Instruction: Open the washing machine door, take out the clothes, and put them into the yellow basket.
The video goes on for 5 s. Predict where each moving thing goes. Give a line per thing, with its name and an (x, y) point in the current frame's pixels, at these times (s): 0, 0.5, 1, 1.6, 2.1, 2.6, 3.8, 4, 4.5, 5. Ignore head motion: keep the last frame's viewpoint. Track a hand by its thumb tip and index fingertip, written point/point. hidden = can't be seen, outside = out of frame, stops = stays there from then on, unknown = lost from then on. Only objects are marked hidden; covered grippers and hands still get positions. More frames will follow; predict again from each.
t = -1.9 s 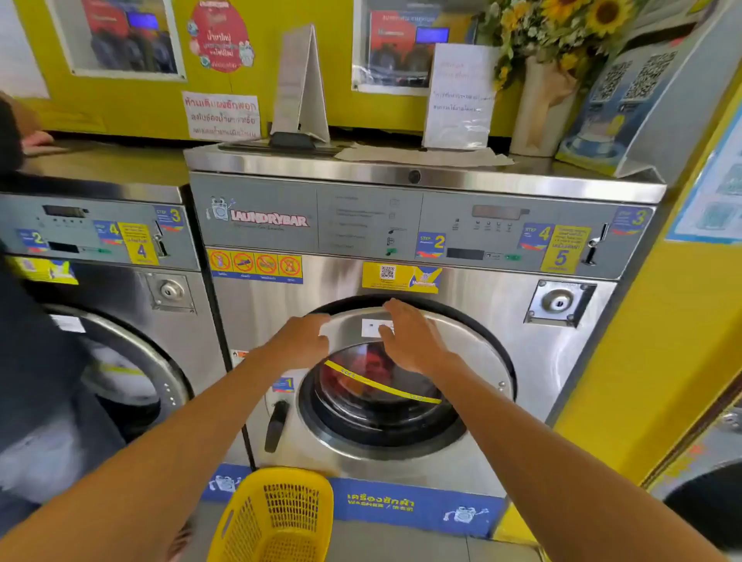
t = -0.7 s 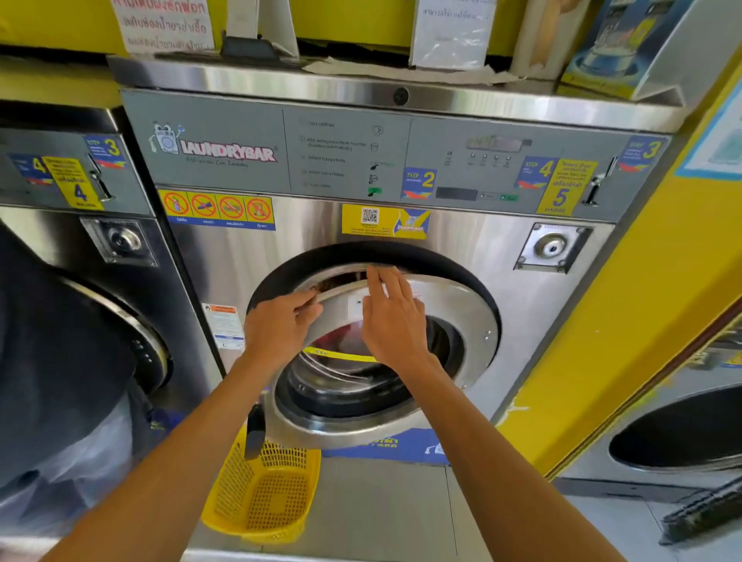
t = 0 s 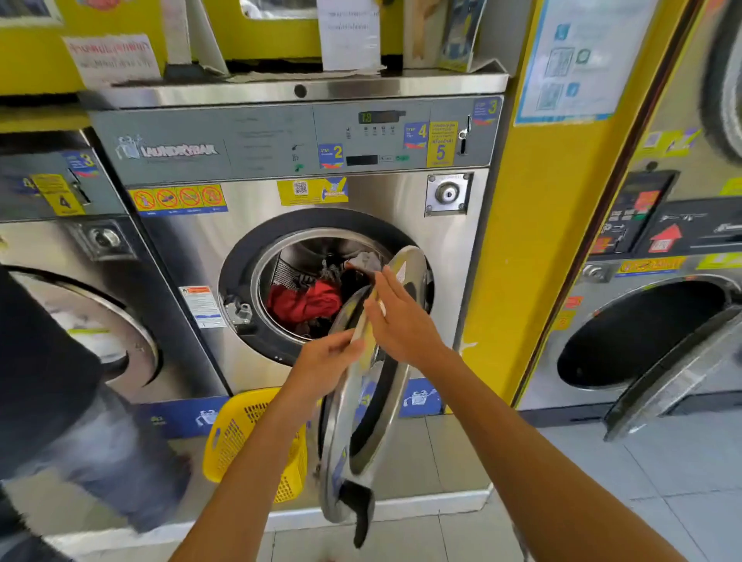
round steel washing machine door: (369, 382) (422, 374) (446, 363) (461, 364) (466, 362) stops
left hand: (362, 345)/(367, 330) (470, 444)/(479, 424) (487, 437)/(474, 381) (485, 453)/(491, 387) (475, 463)/(494, 404) (359, 448)/(371, 398) (293, 325)/(297, 317) (296, 328)/(298, 315) (302, 335)/(306, 320) (300, 329)/(309, 327)
right hand: (371, 298)/(380, 269) (463, 395)/(466, 369) (525, 396)/(512, 393) (541, 408)/(556, 352) (562, 415)/(562, 359) (423, 420)/(409, 398) (329, 320)/(325, 309) (322, 317)/(315, 290) (332, 324)/(329, 314) (312, 322)/(315, 326)

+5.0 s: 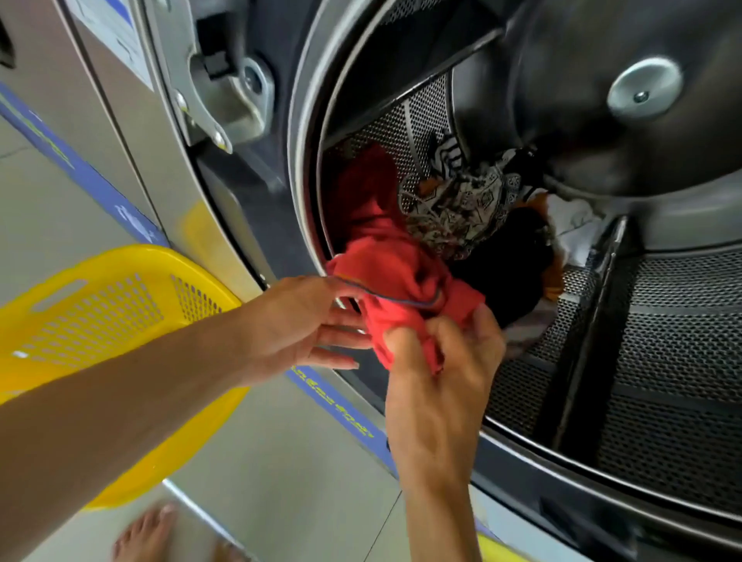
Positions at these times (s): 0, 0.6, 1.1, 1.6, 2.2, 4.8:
red shirt: (394, 278) (262, 480) (113, 365) (118, 377) stops
black and cream patterned garment: (464, 206) (464, 206) (464, 206) (464, 206) (435, 226) (157, 356)
black garment: (504, 269) (504, 269) (504, 269) (504, 269) (504, 269) (361, 343)
left hand: (357, 295)/(382, 304) (236, 477)/(305, 415) (74, 386)/(94, 347) (187, 326)/(211, 317) (299, 325)/(335, 314) (153, 323)/(177, 296)
right hand: (401, 330)/(399, 345) (319, 335)/(370, 302) (118, 399)/(127, 372) (261, 334)/(245, 320) (364, 303)/(385, 258) (191, 359)/(206, 334)

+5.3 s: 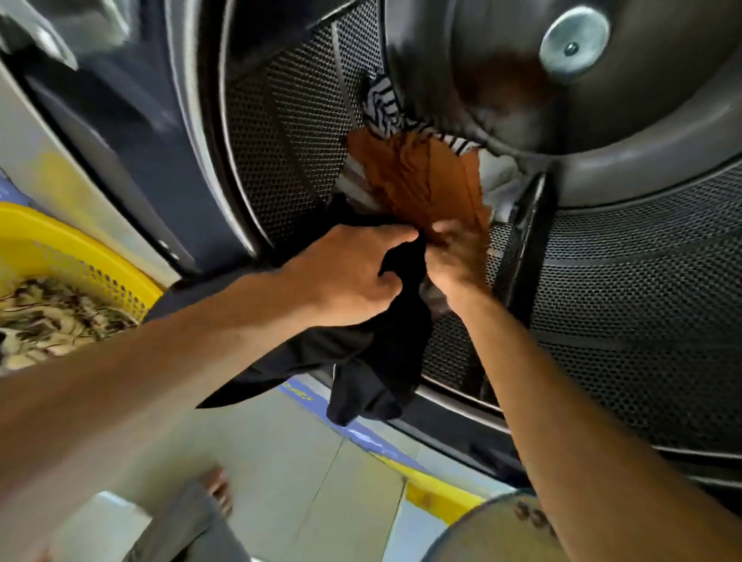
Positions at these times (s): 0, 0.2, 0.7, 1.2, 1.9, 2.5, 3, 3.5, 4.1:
yellow plastic laundry basket: (64, 290) (64, 290) (64, 290) (64, 290) (64, 290) (64, 290) (64, 290) outside outside
black garment: (342, 330) (346, 315) (352, 307) (323, 327) stops
pink and white striped towel: (431, 295) (431, 295) (442, 251) hidden (278, 386) outside outside outside outside
orange garment: (423, 180) (418, 181) (419, 179) (502, 84) (371, 345) (226, 365) (25, 330) (109, 383) (109, 383)
left hand: (394, 272)/(416, 225) (367, 298)/(383, 271) (367, 304)/(376, 283) (384, 138)/(406, 193) (342, 337)/(357, 315) outside/(73, 352) outside outside outside
right hand: (428, 254)/(430, 232) (430, 265)/(446, 222) (467, 225)/(472, 211) (493, 159)/(502, 152) (380, 275)/(377, 291) (221, 360)/(179, 482) outside (109, 443)/(128, 403) (135, 496)/(188, 412)

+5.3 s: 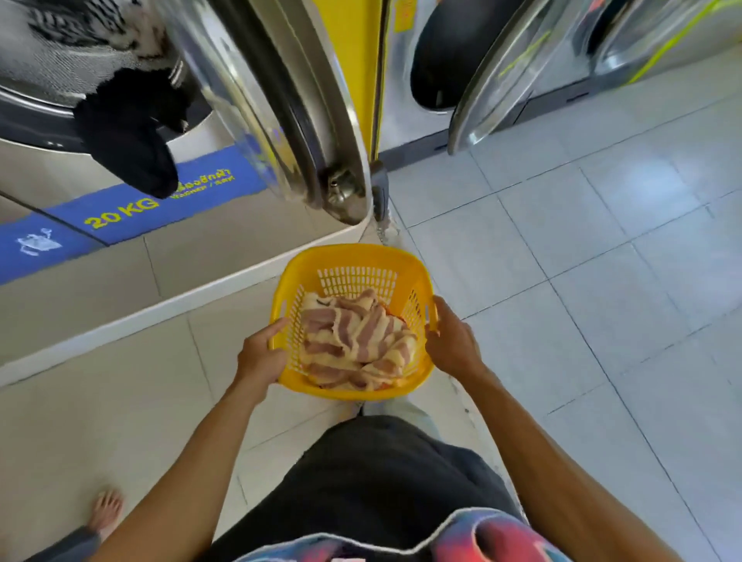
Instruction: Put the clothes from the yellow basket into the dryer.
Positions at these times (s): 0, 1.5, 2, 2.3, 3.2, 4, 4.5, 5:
yellow plastic laundry basket: (352, 322) (574, 194) (497, 149) (458, 167) (391, 216) (383, 232) stops
left hand: (278, 360)/(285, 316) (487, 230)/(465, 184) (466, 198)/(449, 173) (447, 212)/(418, 210) (405, 258)/(387, 250) (409, 209)/(390, 212) (488, 74)/(468, 57) (527, 56)/(510, 34)
right hand: (422, 325)/(428, 295) (622, 184)/(618, 157) (526, 139)/(513, 116) (483, 147)/(465, 139) (406, 189)/(401, 185) (419, 162)/(413, 164) (520, 3)/(512, 1) (537, 28)/(528, 4)

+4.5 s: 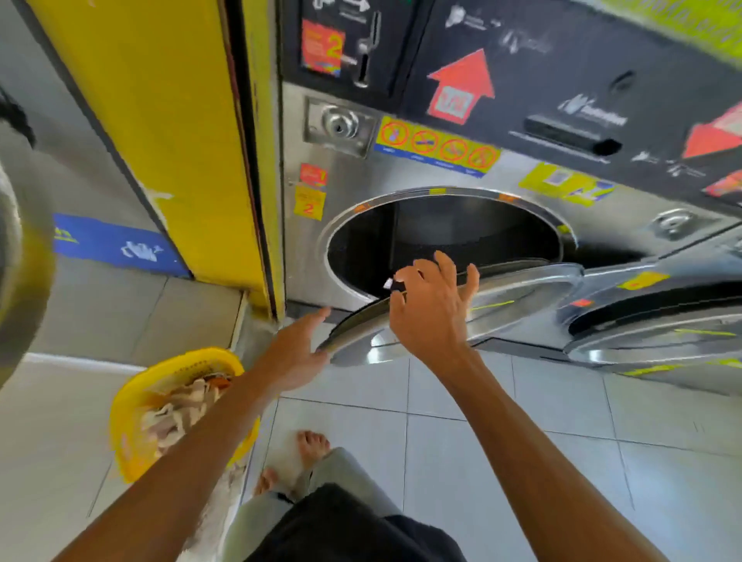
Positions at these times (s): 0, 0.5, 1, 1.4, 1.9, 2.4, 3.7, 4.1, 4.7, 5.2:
pink and white striped towel: (185, 415) (185, 415) (185, 415) (185, 415) (185, 415) (185, 415) (185, 415) (185, 415) (191, 417) (202, 421)
round glass dryer door: (452, 311) (449, 317) (445, 337) (457, 375) (512, 423) (549, 426) (550, 363) (550, 363) hidden hidden
left hand: (327, 348)/(325, 306) (389, 361)/(391, 314) (433, 444)/(423, 389) (527, 516)/(504, 503) outside outside (287, 464)/(279, 446) (219, 433)/(221, 418) (190, 435)/(187, 428) (182, 427)/(165, 439)
right hand: (400, 294)/(398, 282) (417, 335)/(425, 296) (458, 406)/(450, 359) (550, 505)/(531, 479) outside outside (362, 420)/(344, 376) (262, 395)/(239, 367) (205, 425)/(180, 392) (214, 419)/(207, 422)

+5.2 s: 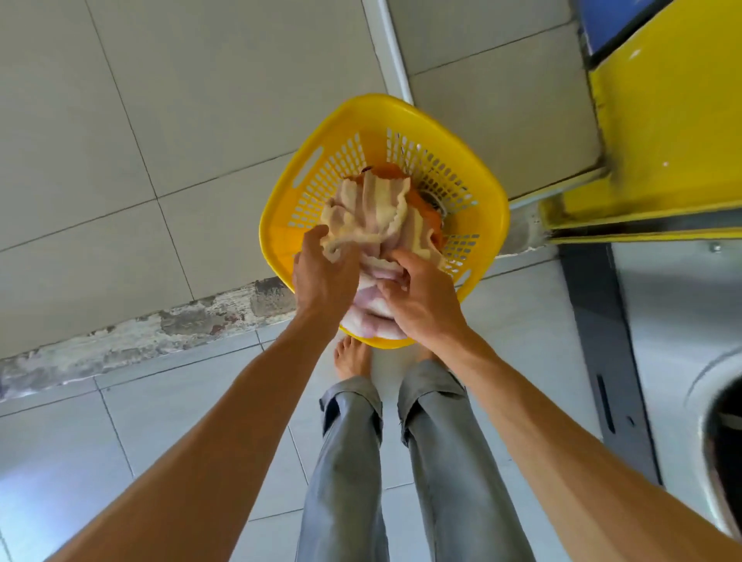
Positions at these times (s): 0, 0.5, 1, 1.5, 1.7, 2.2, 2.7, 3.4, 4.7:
pink and white striped towel: (373, 246) (477, 312) (727, 411) outside outside stops
orange garment: (415, 203) (415, 203) (415, 203) (415, 203) (415, 203) (415, 203) (373, 230) (366, 287) outside
left hand: (355, 242)/(329, 223) (517, 330)/(529, 333) outside outside outside (511, 332)/(470, 314) (341, 227)/(343, 196) (375, 268)/(344, 221) outside
right hand: (387, 281)/(378, 273) (464, 419)/(598, 272) outside outside outside (574, 323)/(598, 279) (364, 249)/(397, 195) (353, 322)/(373, 333) outside

